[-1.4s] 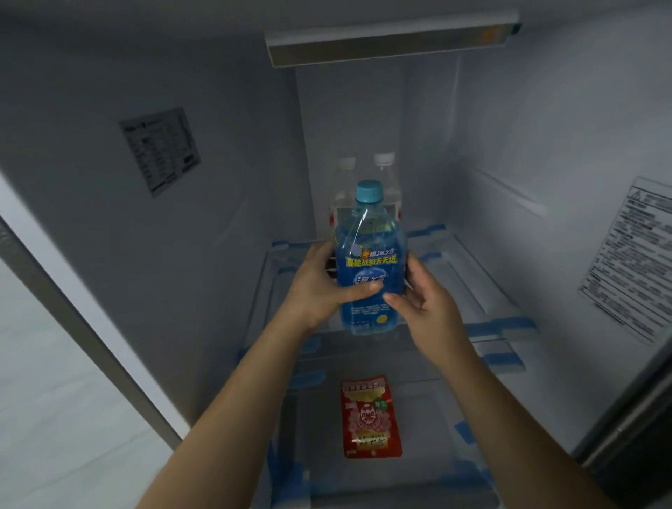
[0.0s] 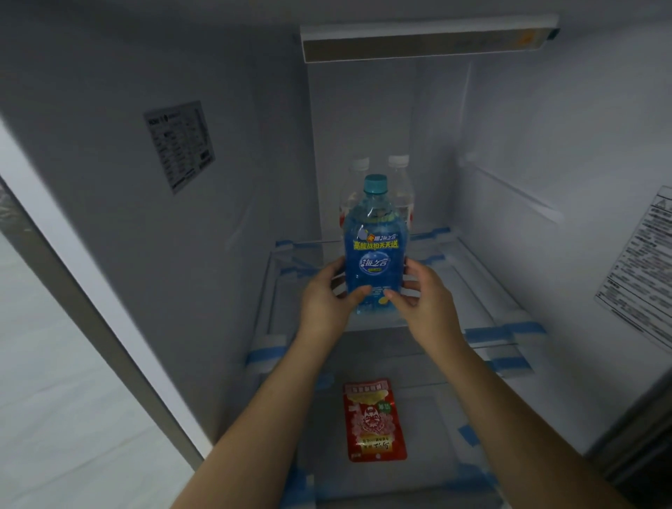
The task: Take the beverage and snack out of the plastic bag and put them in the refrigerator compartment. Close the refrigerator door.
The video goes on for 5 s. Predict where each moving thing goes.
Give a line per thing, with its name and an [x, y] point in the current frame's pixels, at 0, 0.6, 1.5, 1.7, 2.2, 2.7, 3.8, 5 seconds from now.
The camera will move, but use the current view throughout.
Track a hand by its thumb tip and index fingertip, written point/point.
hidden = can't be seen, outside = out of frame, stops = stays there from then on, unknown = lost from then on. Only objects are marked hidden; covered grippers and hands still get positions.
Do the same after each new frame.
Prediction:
left hand: [366, 290]/[347, 261] [367, 318]/[362, 286] outside/[542, 470] outside outside outside outside unknown
right hand: [385, 292]/[398, 261] [416, 325]/[420, 294] outside outside outside outside outside unknown

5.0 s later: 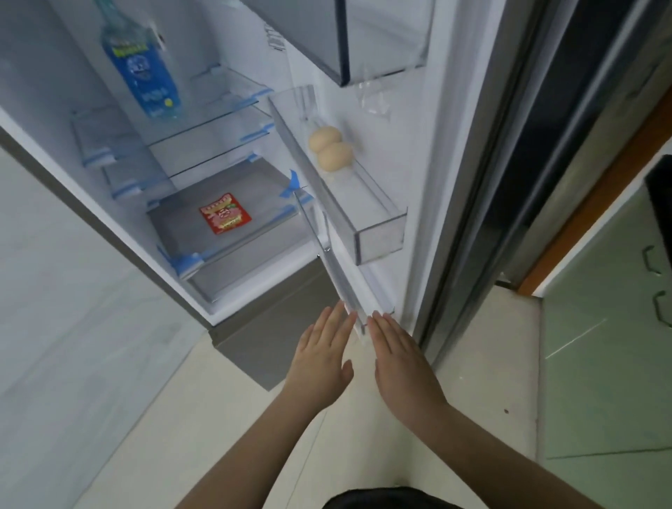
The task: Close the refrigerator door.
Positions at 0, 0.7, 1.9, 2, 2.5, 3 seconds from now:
refrigerator door: [404, 157] [330, 201] [215, 147] [208, 143] [191, 128] [182, 112]
left hand: [350, 358]/[353, 309] [271, 387]/[260, 337] [173, 333]/[145, 315] [153, 330]/[112, 304] [143, 276]/[118, 237] [119, 249]/[84, 205]
right hand: [378, 373]/[373, 327] [329, 404]/[327, 384] [210, 305]/[192, 269] [204, 290]/[184, 254] [175, 245]/[160, 193] [158, 234]/[132, 191]

